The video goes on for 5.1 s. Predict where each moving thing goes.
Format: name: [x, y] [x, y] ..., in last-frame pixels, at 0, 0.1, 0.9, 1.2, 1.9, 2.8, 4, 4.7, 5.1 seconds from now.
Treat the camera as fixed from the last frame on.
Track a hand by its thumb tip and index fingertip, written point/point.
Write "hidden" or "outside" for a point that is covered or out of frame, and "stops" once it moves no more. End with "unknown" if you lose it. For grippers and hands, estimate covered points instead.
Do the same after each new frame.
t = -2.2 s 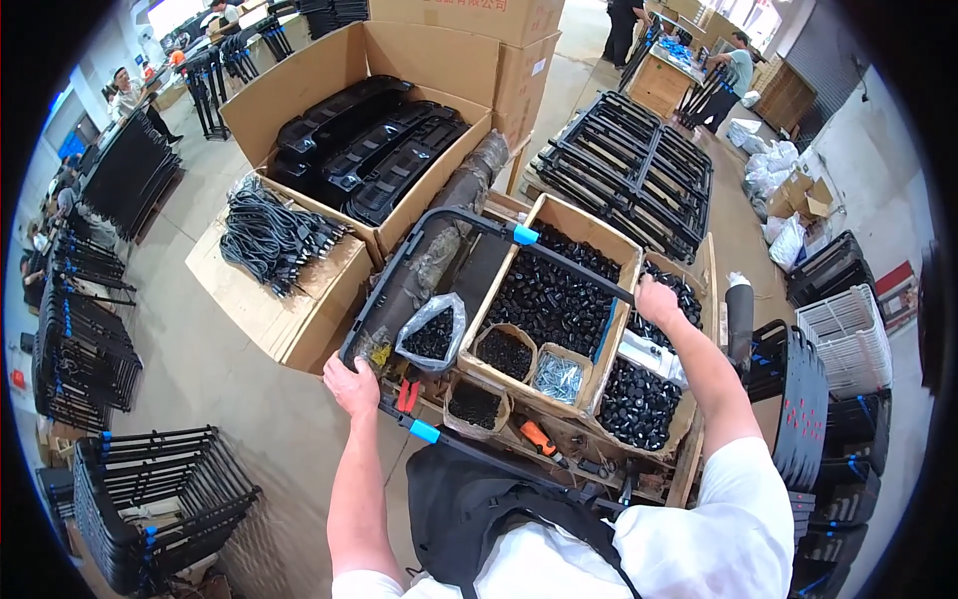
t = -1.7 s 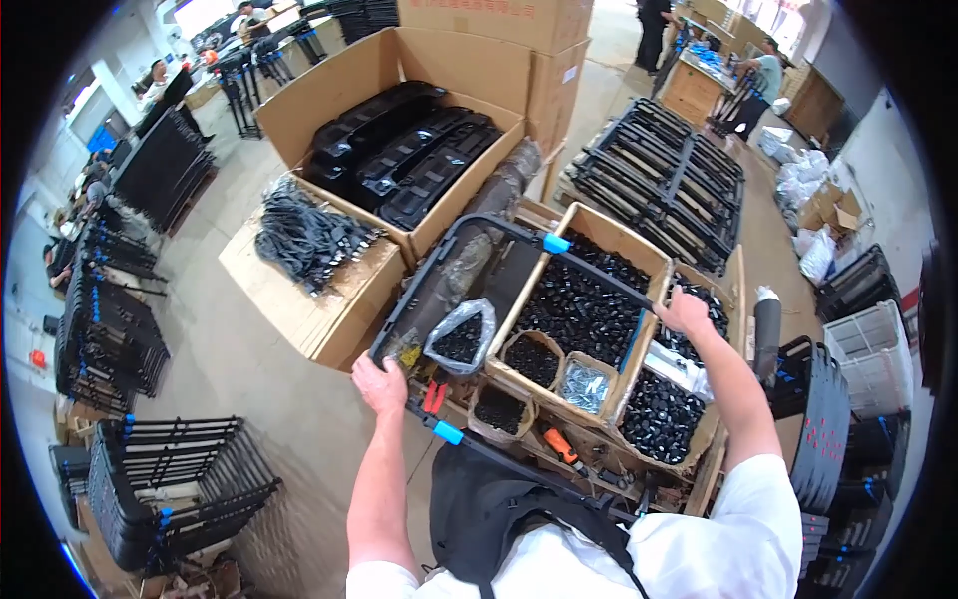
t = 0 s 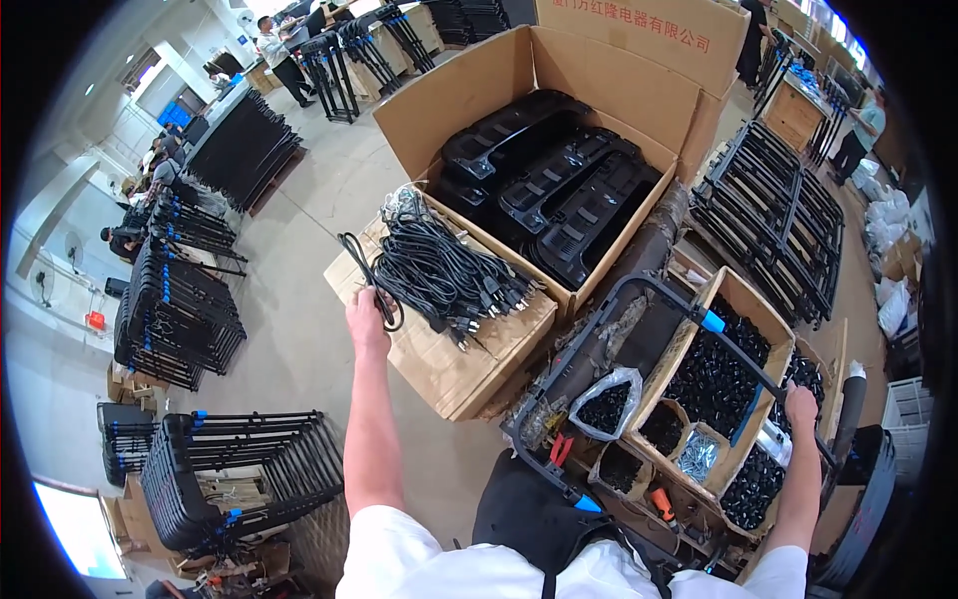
black tubular frame with blue clips: [666, 427] [670, 422] [668, 424] [675, 439] [694, 457] stops
black power cord: [373, 285] [360, 277] [522, 338] [619, 449] [614, 471] [633, 482] [629, 485] [634, 488] [635, 492]
left hand: [372, 291]/[376, 291] [353, 280]/[359, 283] [532, 388]/[529, 367] [606, 485]/[597, 480] [607, 496]/[592, 499] [625, 500]/[605, 495] [623, 501]/[602, 494] [622, 506]/[602, 498] [623, 510]/[604, 500]
right hand: [788, 385]/[799, 391] [788, 378]/[798, 393] [787, 412]/[790, 405] [782, 397]/[788, 389] [735, 463]/[737, 464] [686, 584]/[690, 581] [686, 571]/[688, 569] [685, 565]/[689, 562] [679, 559]/[691, 557]

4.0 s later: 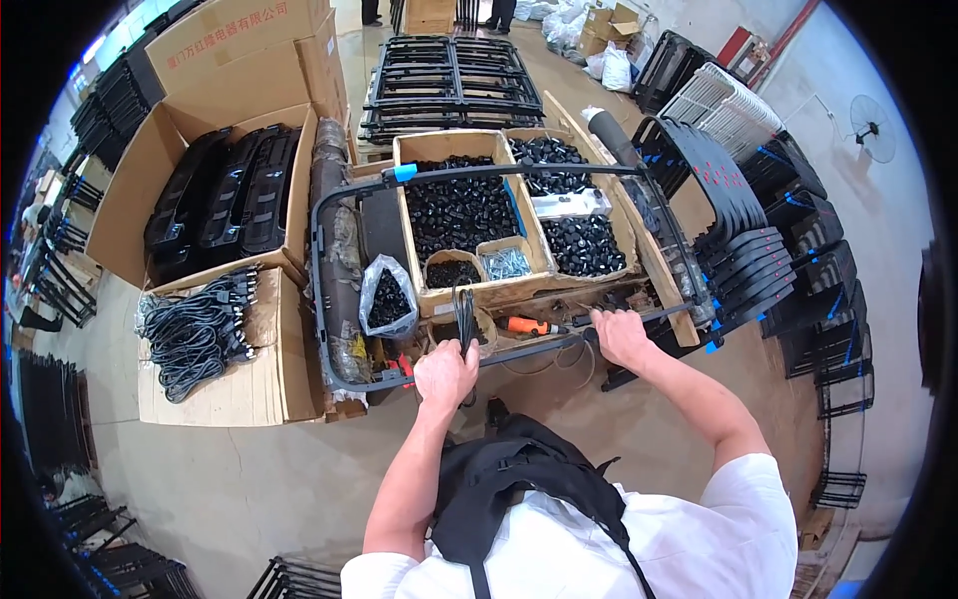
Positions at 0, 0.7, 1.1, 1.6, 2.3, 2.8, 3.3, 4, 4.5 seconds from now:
black power cord: [465, 329] [472, 327] [476, 328] [473, 339] [494, 373] [500, 398] [501, 415] [515, 442] [472, 426]
left hand: [475, 343]/[457, 358] [479, 348]/[461, 361] [483, 349]/[463, 360] [477, 362]/[477, 353] [491, 383]/[493, 407] [484, 435]/[470, 435] [457, 422]/[437, 382] [480, 426]/[470, 421] [449, 427]/[445, 417]
right hand: [605, 339]/[606, 337] [599, 337]/[600, 333] [587, 338]/[595, 328] [533, 309]/[530, 314] [548, 229]/[534, 231] [559, 197]/[541, 207] [519, 423]/[508, 448] [538, 446]/[537, 445] [486, 427]/[493, 445]

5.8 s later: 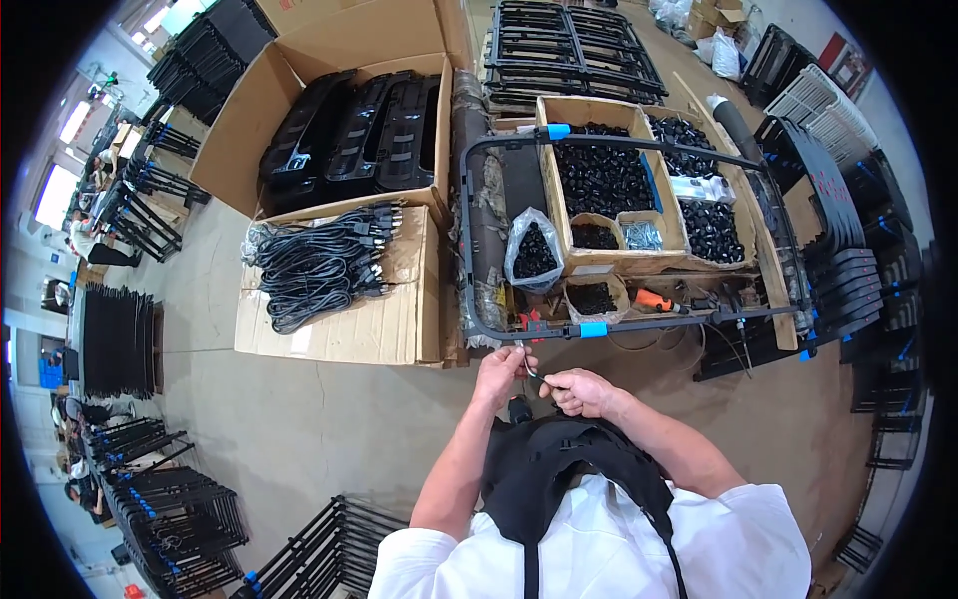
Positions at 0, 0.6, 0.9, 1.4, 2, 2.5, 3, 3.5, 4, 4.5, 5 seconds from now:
black power cord: [536, 377] [535, 375] [530, 378] [528, 382] [523, 391] [524, 390] [518, 367] [520, 373] [514, 375] [507, 380] [507, 340]
left hand: [520, 349]/[529, 352] [516, 347]/[522, 351] [515, 349]/[519, 351] [512, 353]/[514, 355] [510, 360]/[516, 366] [509, 362]/[514, 366] [500, 381]/[499, 377] [521, 399]/[528, 408] [520, 407]/[531, 410] [511, 404]/[519, 403] [511, 360]/[519, 358]
right hand: [548, 378]/[544, 396] [545, 376]/[540, 394] [543, 379]/[538, 398] [538, 385]/[534, 404] [534, 398]/[530, 417] [533, 394]/[528, 414] [524, 362]/[512, 372] [534, 330]/[545, 337] [506, 322]/[509, 330] [508, 301]/[511, 309] [502, 293]/[504, 299]

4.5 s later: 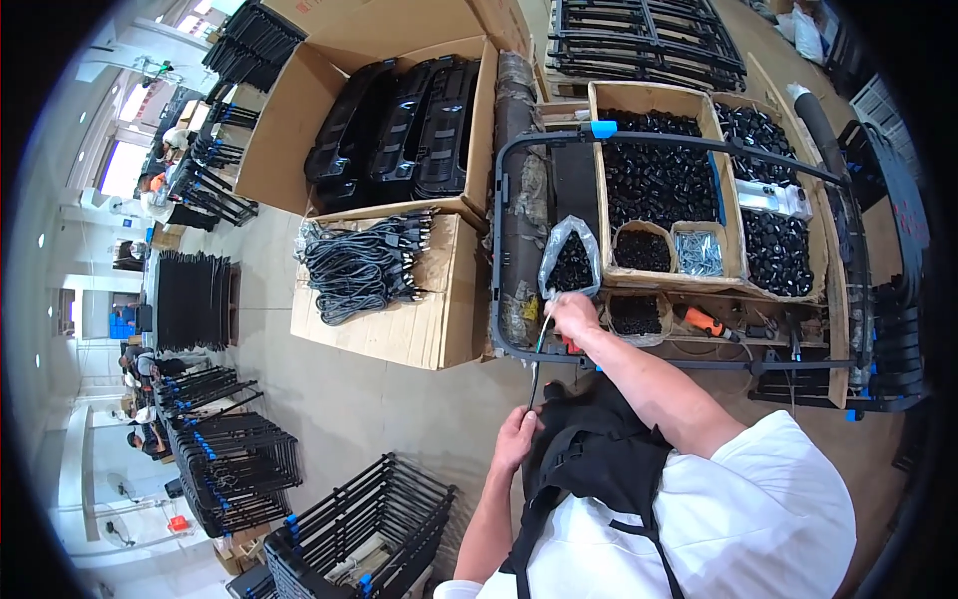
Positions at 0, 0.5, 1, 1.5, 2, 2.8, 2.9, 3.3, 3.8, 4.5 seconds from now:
black power cord: [533, 386] [538, 348] [538, 339] [541, 339] [545, 340] [554, 342] [555, 342] [557, 347] [558, 351] [542, 354]
small black cord grommet: hidden hidden hidden hidden hidden [584, 265] [580, 292] [587, 392] [560, 358] [543, 357]
left hand: [532, 411]/[542, 410] [539, 368]/[549, 366] [543, 363]/[553, 367] [544, 363]/[551, 367] [545, 359]/[553, 361] [556, 357]/[563, 359] [555, 357]/[561, 358] [551, 359]/[555, 361] [550, 354]/[550, 359] [555, 364]/[557, 360]
right hand: [546, 306]/[550, 314] [536, 302]/[541, 305] [521, 292]/[527, 291] [544, 272]/[550, 275] [585, 272]/[585, 270] [587, 262]/[587, 252] [590, 278]/[589, 275] [589, 394]/[588, 388] [562, 356]/[554, 354] [547, 369]/[542, 356]

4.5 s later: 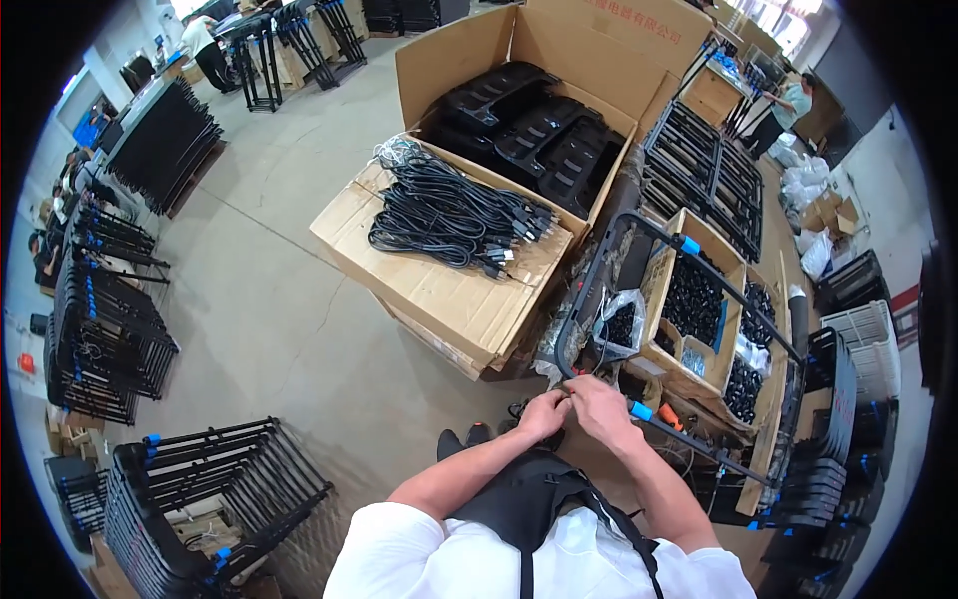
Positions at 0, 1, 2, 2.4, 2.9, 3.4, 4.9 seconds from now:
black power cord: [566, 386] [565, 391] [564, 397] [562, 398] [562, 397] [554, 407] [547, 393]
small black cord grommet: [566, 389] [567, 391] [565, 397] [563, 398] [562, 397] [549, 410] [545, 403]
red-handled pliers: [579, 379] [579, 379] [579, 379] [579, 379] [579, 379] [579, 379] [580, 437]
left hand: [569, 401]/[564, 399] [566, 404]/[562, 401] [560, 403]/[564, 409] [559, 404]/[563, 410] [556, 403]/[555, 411] [549, 412]/[548, 418] [546, 401]/[549, 408]
right hand: [578, 399]/[575, 387] [577, 402]/[578, 398] [579, 398]/[576, 390] [572, 402]/[570, 393] [568, 404]/[567, 396] [562, 405]/[587, 386] [562, 460]/[575, 422]

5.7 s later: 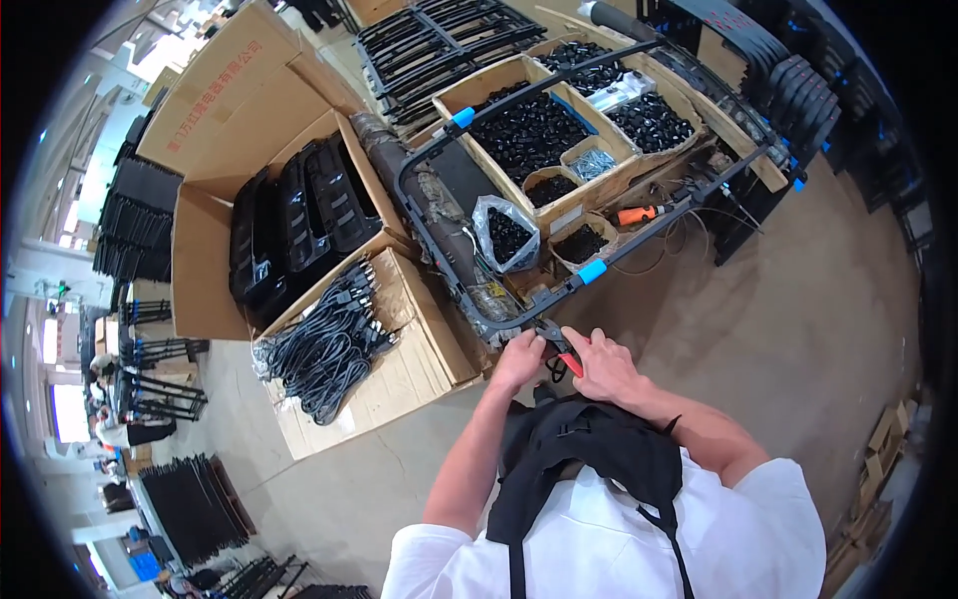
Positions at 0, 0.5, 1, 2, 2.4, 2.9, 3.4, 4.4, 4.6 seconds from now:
black power cord: [536, 332] [519, 309] [522, 314] [526, 331] [526, 336] [521, 330] [520, 327] [517, 307] [517, 307]
red-handled pliers: [566, 355] [561, 343] [556, 344] [562, 346] [561, 346] [589, 317] [542, 296] stops
long black plastic panel: [254, 237] [254, 237] [254, 237] [254, 237] [254, 237] [254, 237] [254, 237] [242, 233] [223, 238]
left hand: [537, 337]/[545, 338] [524, 294]/[510, 304] [520, 289]/[511, 300] [514, 288]/[504, 304] [513, 291]/[503, 307] [510, 295]/[501, 314] [508, 298]/[502, 315] [255, 273]/[246, 269] [190, 275]/[178, 277]
right hand: [581, 377]/[569, 329] [555, 368]/[550, 335] [557, 370]/[547, 333] [568, 376]/[550, 339] [566, 369]/[553, 349] [586, 347]/[588, 343] [541, 325]/[539, 323] [646, 335]/[645, 331] [607, 309]/[601, 297]

